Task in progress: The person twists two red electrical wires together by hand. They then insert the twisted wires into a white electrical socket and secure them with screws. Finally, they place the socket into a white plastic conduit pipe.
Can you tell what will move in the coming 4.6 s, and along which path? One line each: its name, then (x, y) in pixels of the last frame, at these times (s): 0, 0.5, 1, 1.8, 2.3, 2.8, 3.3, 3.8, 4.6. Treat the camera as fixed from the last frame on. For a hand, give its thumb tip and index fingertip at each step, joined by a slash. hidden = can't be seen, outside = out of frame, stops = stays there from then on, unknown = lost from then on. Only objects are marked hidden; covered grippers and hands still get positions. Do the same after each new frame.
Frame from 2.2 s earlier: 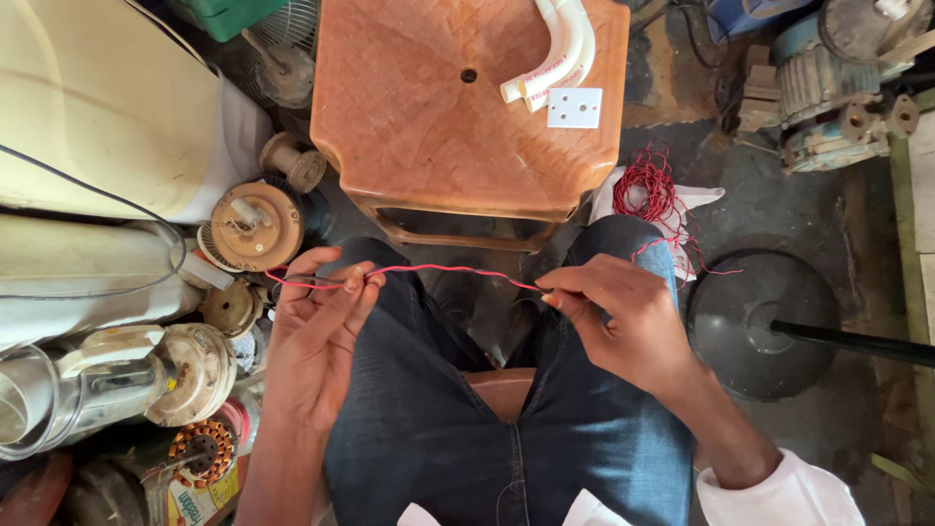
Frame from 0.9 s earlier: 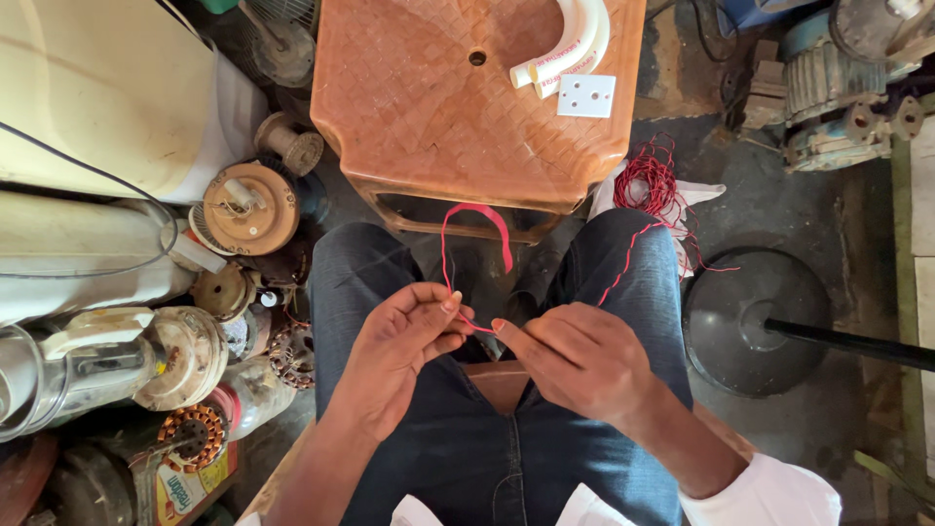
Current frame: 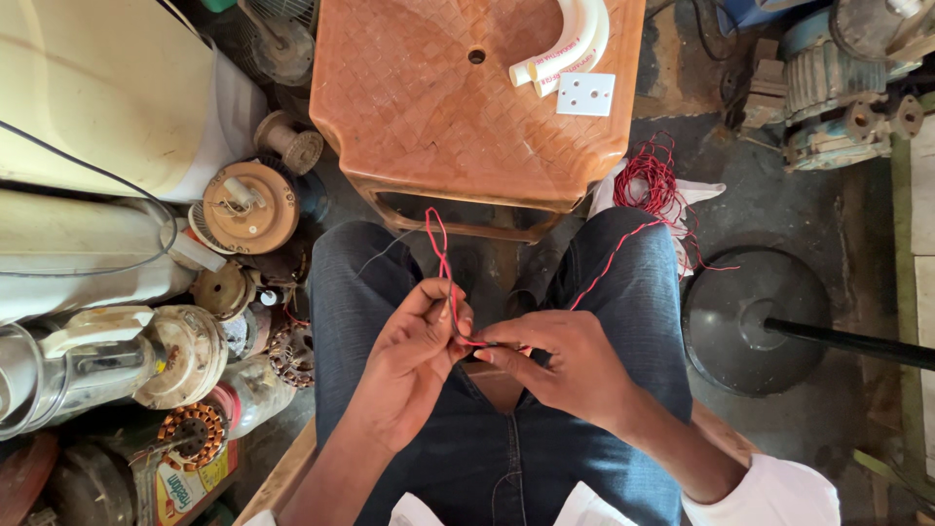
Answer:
red and black twisted wire: (467, 342) (470, 328) (469, 326) (462, 343) (447, 355) (444, 341) (472, 281) (498, 281) (486, 300)
left hand: (450, 312)/(459, 293) (437, 298)/(452, 284) (452, 311)/(447, 270) (432, 298)/(438, 301) (362, 274)/(355, 271) (297, 276)/(344, 255) (170, 258)/(301, 266) (310, 251)/(326, 246) (461, 307)/(458, 273)
right hand: (488, 355)/(481, 337) (519, 351)/(490, 323) (510, 350)/(487, 323) (490, 356)/(478, 341) (492, 369)/(485, 363) (505, 350)/(499, 341) (533, 304)/(533, 296) (539, 298)/(539, 289) (529, 315)/(522, 300)

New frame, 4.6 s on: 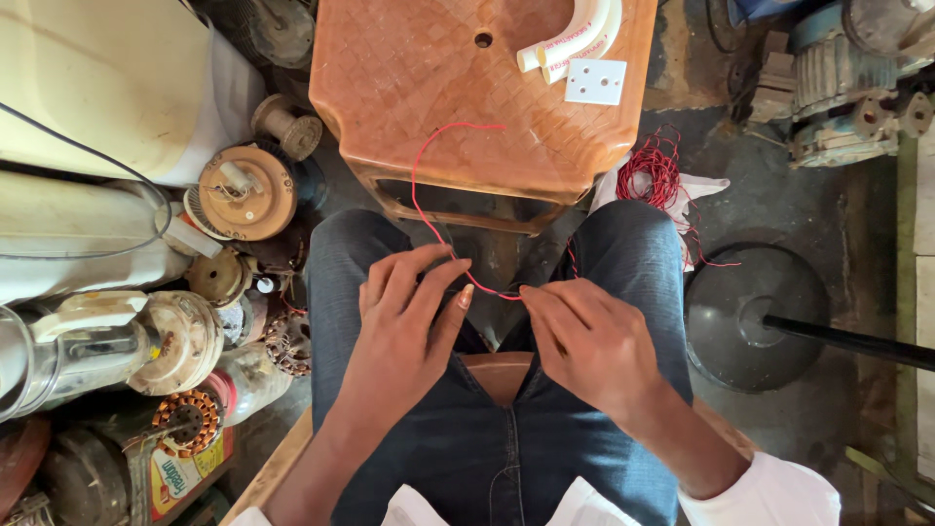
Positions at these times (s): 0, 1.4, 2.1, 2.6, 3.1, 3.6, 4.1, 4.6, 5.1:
red and black twisted wire: (491, 291) (475, 311) (469, 314) (461, 322) (462, 326) (464, 325) (462, 321) (473, 314) (496, 303)
left hand: (466, 297)/(464, 263) (436, 285)/(436, 274) (435, 286)/(376, 235) (427, 288)/(386, 234) (429, 302)/(408, 239) (393, 324)/(414, 297) (379, 267)/(435, 293) (416, 283)/(457, 288) (384, 271)/(395, 240)
right hand: (534, 307)/(528, 292) (491, 333)/(487, 307) (494, 333)/(484, 329) (493, 341)/(472, 339) (494, 346)/(480, 337) (495, 339)/(486, 337) (489, 346)/(480, 333) (492, 341)/(481, 337) (502, 333)/(495, 327)

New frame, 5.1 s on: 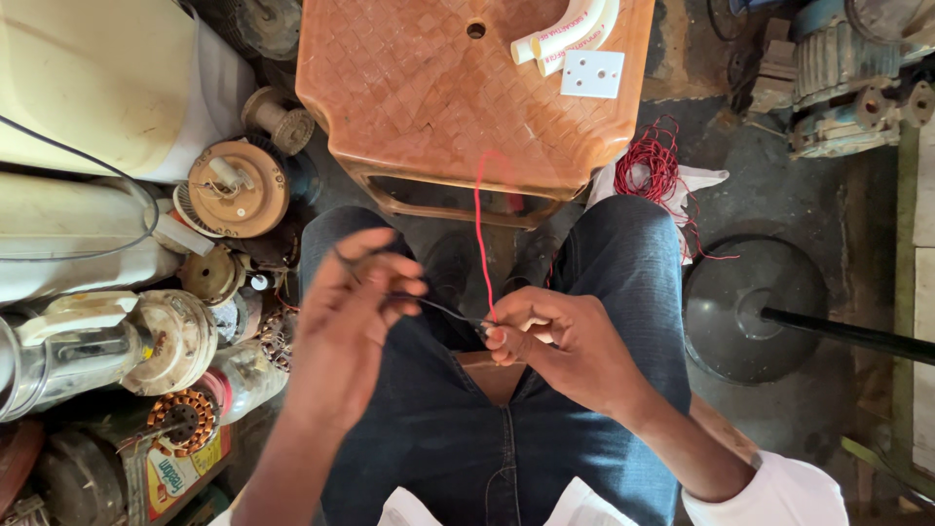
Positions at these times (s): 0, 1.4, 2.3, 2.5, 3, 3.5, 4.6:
red and black twisted wire: (489, 304) (464, 321) (456, 317) (460, 323) (450, 334) (460, 308) (467, 313)
left hand: (374, 273)/(385, 241) (447, 302)/(457, 308) (416, 289)/(460, 296) (440, 300)/(452, 303) (397, 280)/(421, 295) (408, 395)/(421, 245) (435, 323)/(444, 300)
right hand: (495, 334)/(488, 328) (490, 343)/(477, 320) (510, 351)/(477, 315) (494, 345)/(478, 321) (488, 343)/(476, 327) (500, 316)/(492, 294) (505, 319)/(503, 315)

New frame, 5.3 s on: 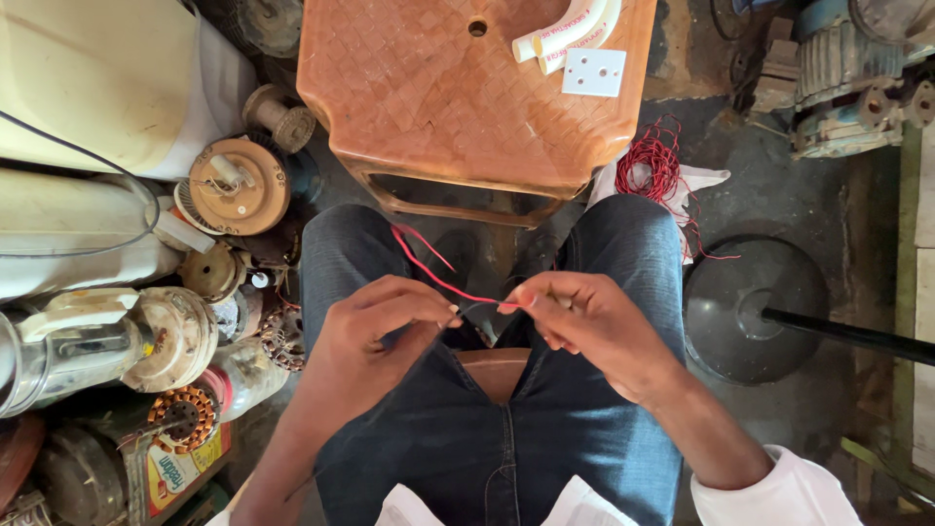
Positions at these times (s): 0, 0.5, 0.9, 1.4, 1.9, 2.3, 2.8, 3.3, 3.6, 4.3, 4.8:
red and black twisted wire: (476, 298) (477, 293) (472, 297) (478, 301) (477, 313) (474, 321) (470, 317) (461, 335) (459, 337) (458, 338) (443, 347)
left hand: (440, 322)/(449, 314) (358, 276)/(387, 261) (434, 295)/(431, 257) (450, 312)/(450, 275) (454, 316)/(424, 241) (457, 305)/(415, 240) (442, 299)/(427, 249) (443, 298)/(413, 248) (438, 299)/(389, 227) (437, 300)/(380, 224) (393, 279)/(332, 234)
right hand: (527, 297)/(507, 310) (522, 304)/(507, 308) (514, 312)/(506, 307) (503, 316)/(501, 309) (504, 331)/(494, 325) (499, 340)/(489, 327) (497, 334)/(490, 322) (489, 353)/(477, 338) (487, 355)/(476, 340) stops

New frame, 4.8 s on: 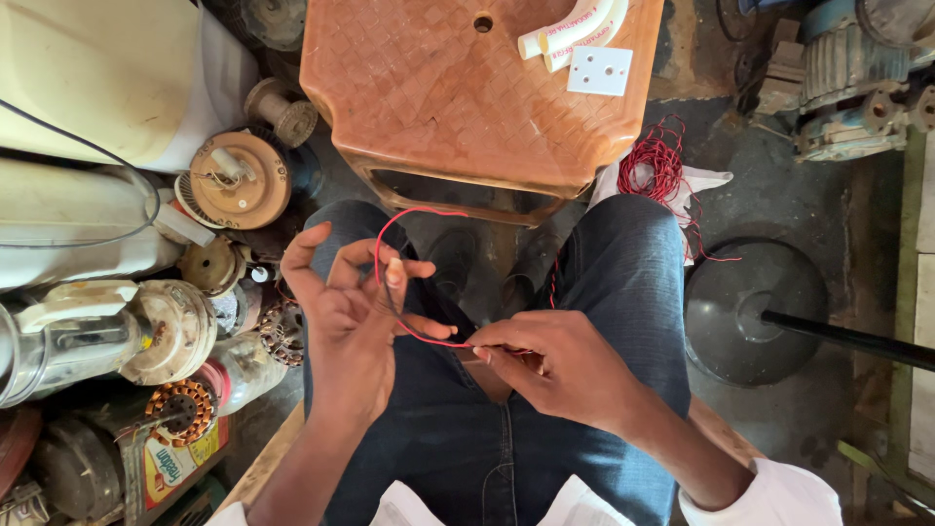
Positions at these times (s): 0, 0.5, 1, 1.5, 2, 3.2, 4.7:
red and black twisted wire: (444, 343) (436, 337) (462, 300) (470, 299) (477, 303) (479, 300) (461, 303)
left hand: (395, 274)/(334, 227) (253, 249)/(265, 208) (325, 242)/(336, 224) (439, 293)/(435, 263) (454, 304)/(448, 289) (439, 293)/(428, 240) (412, 276)/(381, 230)
right hand: (486, 355)/(474, 342) (491, 346)/(484, 336) (505, 324)/(496, 309) (515, 326)/(497, 301) (516, 326)/(496, 299) (511, 317)/(503, 304) (506, 325)/(496, 309)

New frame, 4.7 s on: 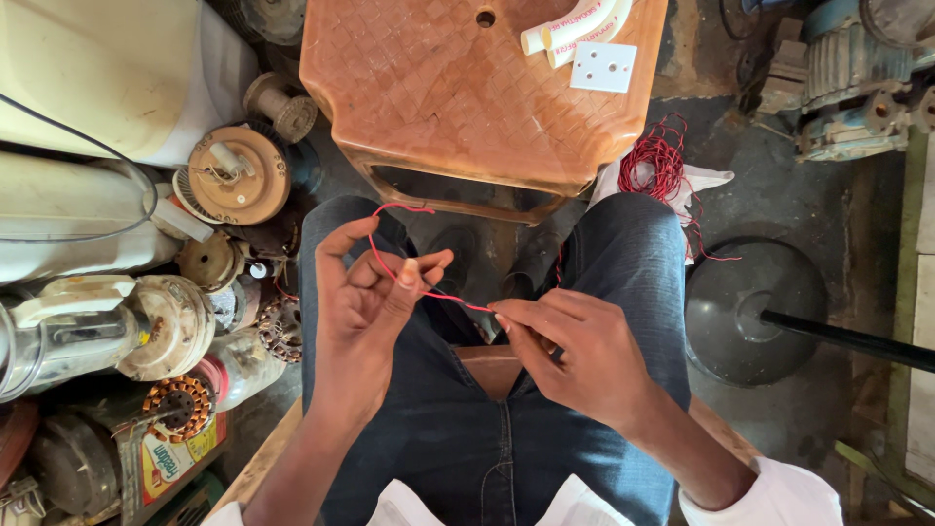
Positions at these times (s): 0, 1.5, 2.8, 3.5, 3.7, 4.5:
left hand: (412, 273)/(381, 226) (385, 258)/(373, 267) (342, 242)/(388, 233) (402, 268)/(411, 270) (400, 264)/(411, 275) (365, 258)/(376, 262)

